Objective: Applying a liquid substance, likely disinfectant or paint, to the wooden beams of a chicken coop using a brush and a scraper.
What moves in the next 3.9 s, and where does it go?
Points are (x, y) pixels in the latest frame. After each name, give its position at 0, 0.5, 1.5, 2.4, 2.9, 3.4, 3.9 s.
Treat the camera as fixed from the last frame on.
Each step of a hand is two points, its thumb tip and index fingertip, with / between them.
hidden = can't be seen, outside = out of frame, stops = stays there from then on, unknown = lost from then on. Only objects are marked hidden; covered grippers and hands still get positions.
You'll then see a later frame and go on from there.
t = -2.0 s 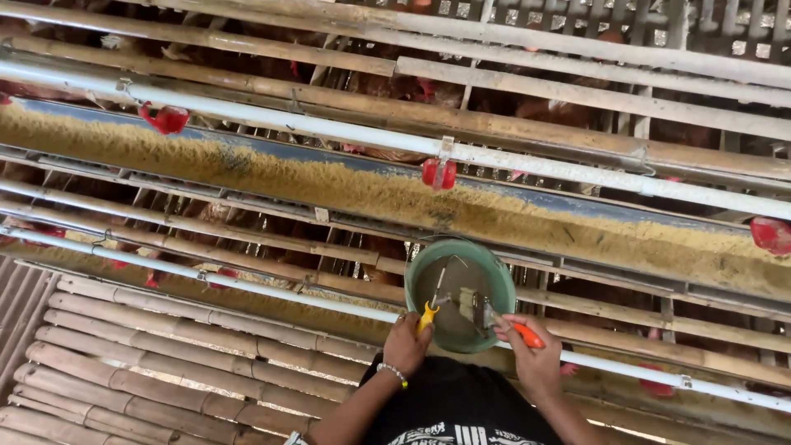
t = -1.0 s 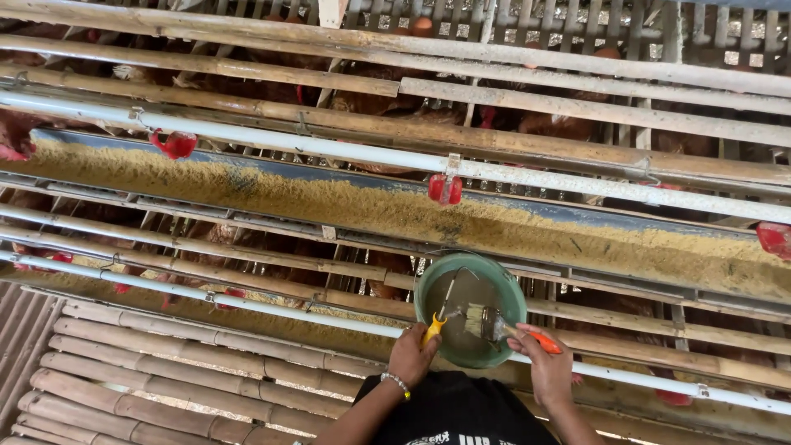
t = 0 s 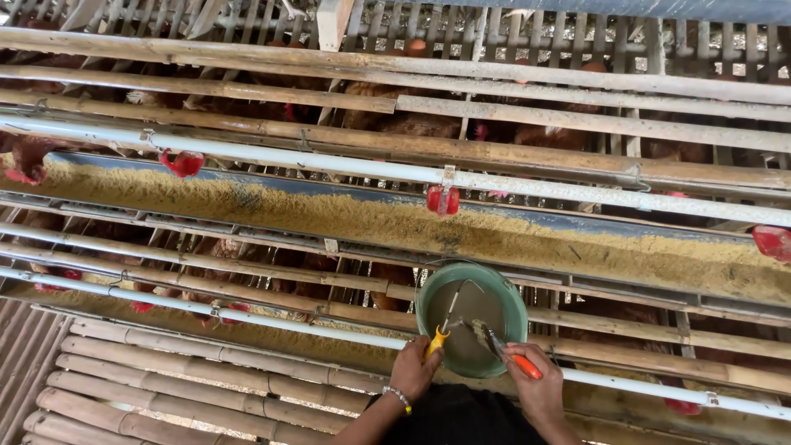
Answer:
paintbrush with orange handle: (503, 350) (500, 355) (496, 160) (587, 173) (601, 179) (541, 166) (569, 172)
yellow-handled paint roller frame: (442, 328) (444, 330) (431, 289) (455, 234) (473, 226) (452, 225) (443, 230)
left hand: (440, 350)/(432, 354) (441, 352)/(434, 354) (428, 313)/(433, 316) (452, 255)/(455, 262) (471, 247)/(471, 254) (457, 246)/(456, 251) (444, 252)/(441, 261)
right hand: (503, 361)/(505, 351) (501, 367)/(500, 357) (509, 165)/(515, 159) (587, 185)/(592, 174) (608, 188)/(613, 178) (543, 173)/(549, 163) (569, 182)/(577, 172)

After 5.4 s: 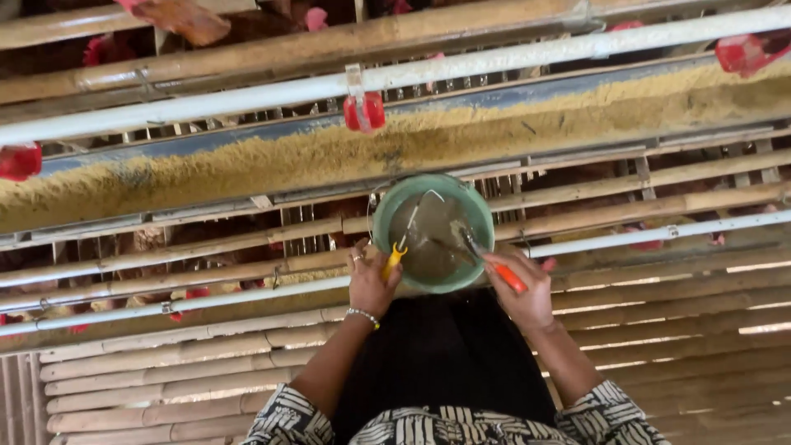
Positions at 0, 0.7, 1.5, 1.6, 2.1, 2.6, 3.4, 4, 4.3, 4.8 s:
paintbrush with orange handle: (484, 256) (471, 252) (476, 252) (469, 248) (473, 254) (480, 264) (513, 261) (635, 13) (638, 5) outside
yellow-handled paint roller frame: (400, 246) (422, 271) (414, 265) (417, 263) (411, 261) (408, 269) (421, 271) (474, 233) (496, 220) (501, 195)
left hand: (401, 269)/(390, 261) (424, 290)/(416, 293) (412, 285)/(402, 283) (414, 291)/(402, 284) (406, 293)/(396, 283) (406, 299)/(394, 290) (430, 291)/(420, 297) (492, 260)/(478, 258) (517, 248)/(500, 243) (523, 223)/(506, 219)
right hand: (486, 269)/(483, 263) (472, 257)/(472, 252) (478, 260)/(475, 252) (472, 256)/(469, 249) (476, 267)/(473, 263) (481, 274)/(479, 269) (521, 267)/(517, 258) (627, 29)/(637, 16) (635, 17)/(649, 3) outside

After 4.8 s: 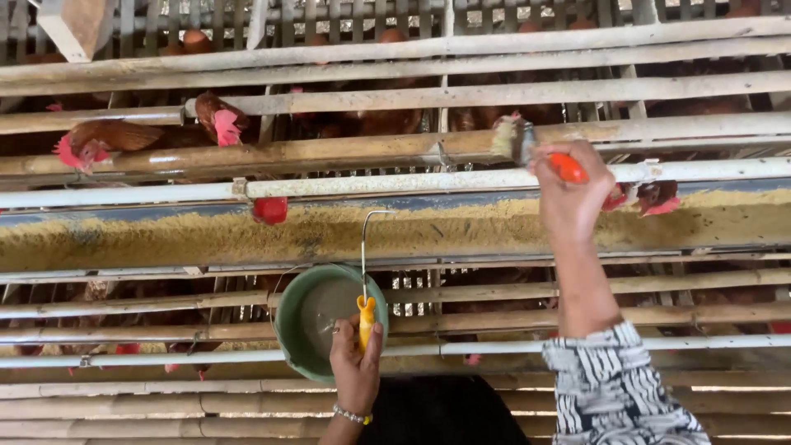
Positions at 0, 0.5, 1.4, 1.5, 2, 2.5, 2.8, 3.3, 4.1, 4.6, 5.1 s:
paintbrush with orange handle: (536, 151) (520, 154) (460, 135) (437, 141) (414, 156) (546, 160) (520, 166) (545, 166) (654, 122) (653, 143) (592, 155)
yellow-handled paint roller frame: (366, 297) (378, 284) (345, 269) (343, 269) (341, 268) (375, 252) (409, 244) (429, 238) (439, 236) (431, 238) (403, 240)
left hand: (378, 326)/(371, 320) (390, 313)/(382, 305) (357, 300)/(352, 292) (355, 297)/(349, 289) (349, 296)/(345, 291) (380, 282)/(376, 284) (414, 274)/(399, 284) (433, 271)/(425, 273) (448, 266)/(440, 263) (439, 265)/(429, 262) (412, 271)/(403, 265)
right hand: (527, 162)/(527, 154) (520, 164)/(524, 157) (450, 154)/(442, 154) (438, 156)/(428, 159) (412, 164)/(408, 173) (542, 163)/(545, 155) (524, 172)/(524, 163) (552, 172)/(549, 165) (657, 121)/(666, 112) (645, 146)/(653, 134) (587, 152)/(588, 151)

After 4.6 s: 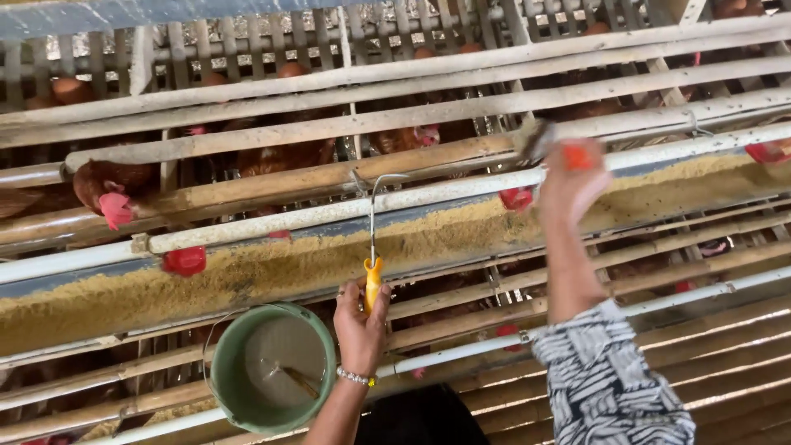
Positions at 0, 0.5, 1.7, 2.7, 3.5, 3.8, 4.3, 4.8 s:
paintbrush with orange handle: (554, 146) (506, 162) (326, 164) (272, 391) (300, 369) (299, 393) (307, 406) (292, 417)
yellow-handled paint roller frame: (373, 258) (346, 265) (218, 367) (199, 417) (224, 422) (252, 413) (277, 390) (266, 400)
left hand: (384, 285)/(376, 282) (359, 295)/(350, 290) (226, 408)/(223, 391) outside/(195, 440) outside/(219, 442) (258, 442)/(246, 429) (286, 417)/(281, 407) (277, 424)/(273, 414)
right hand: (548, 149)/(552, 138) (502, 159)/(502, 158) (333, 164)/(334, 159) (281, 395)/(276, 395) (305, 375)/(300, 369) (306, 403)/(302, 400) (314, 420)/(310, 415) (298, 430)/(292, 425)

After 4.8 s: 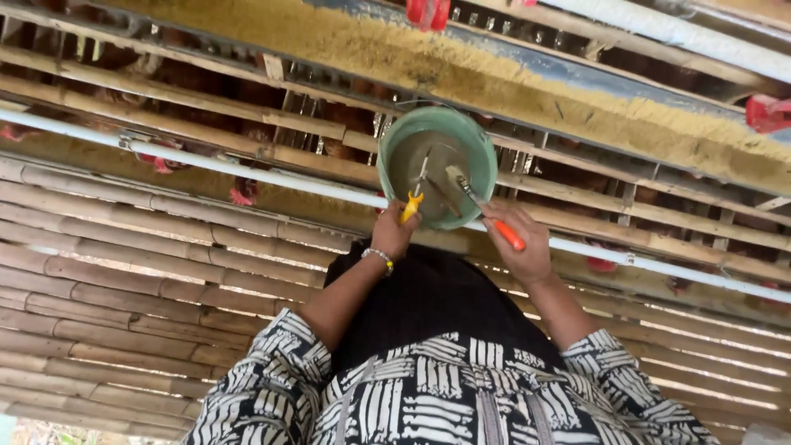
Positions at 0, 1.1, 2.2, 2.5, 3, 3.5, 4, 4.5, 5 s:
paintbrush with orange handle: (482, 205) (502, 192) (456, 212) (445, 207) (458, 227) (488, 218) (479, 210) (473, 205) (475, 4)
yellow-handled paint roller frame: (417, 193) (409, 185) (418, 197) (417, 192) (419, 189) (411, 178) (414, 193) (407, 182) (404, 163)
left hand: (423, 215)/(412, 208) (412, 210)/(401, 204) (410, 212)/(407, 211) (413, 204)/(411, 205) (409, 203)/(409, 206) (398, 189)/(402, 194) (398, 202)/(403, 216) (394, 190)/(400, 204) (394, 178)/(401, 188)
right hand: (482, 219)/(481, 212) (515, 209)/(513, 209) (467, 246)/(465, 219) (468, 242)/(460, 211) (475, 256)/(466, 233) (490, 241)/(493, 224) (485, 240)/(484, 222) (486, 244)/(482, 219) (484, 48)/(495, 29)

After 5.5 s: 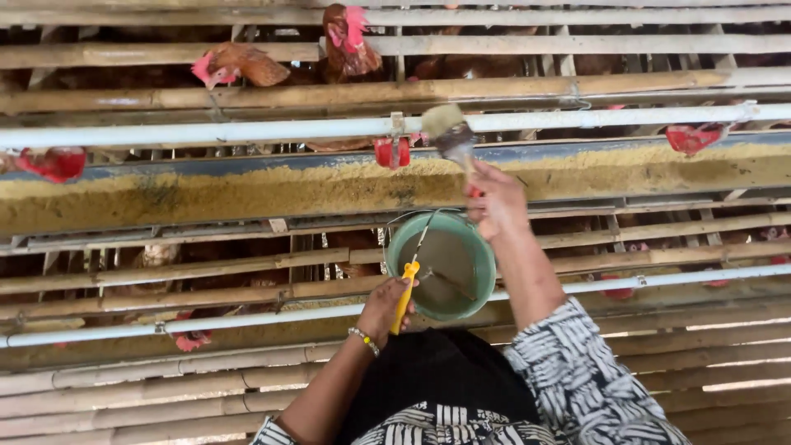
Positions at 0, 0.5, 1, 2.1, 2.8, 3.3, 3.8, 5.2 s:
paintbrush with orange handle: (459, 150) (515, 148) (567, 141) (718, 132) (723, 142) (745, 118) (769, 131) (722, 128)
yellow-handled paint roller frame: (413, 262) (417, 239) (474, 221) (596, 206) (607, 207) (599, 210) (586, 208) (555, 210)
left hand: (406, 280)/(416, 286) (413, 262)/(420, 264) (471, 242)/(475, 244) (598, 226)/(593, 229) (611, 226)/(605, 228) (604, 228)/(597, 230) (593, 228)/(586, 230) (563, 231)/(555, 231)
right hand: (476, 178)/(481, 159) (521, 186)/(527, 168) (567, 186)/(580, 156) (724, 175)/(721, 149) (740, 174)/(730, 157) (759, 142)/(741, 133) (754, 169)/(741, 147) (717, 162)/(707, 155)

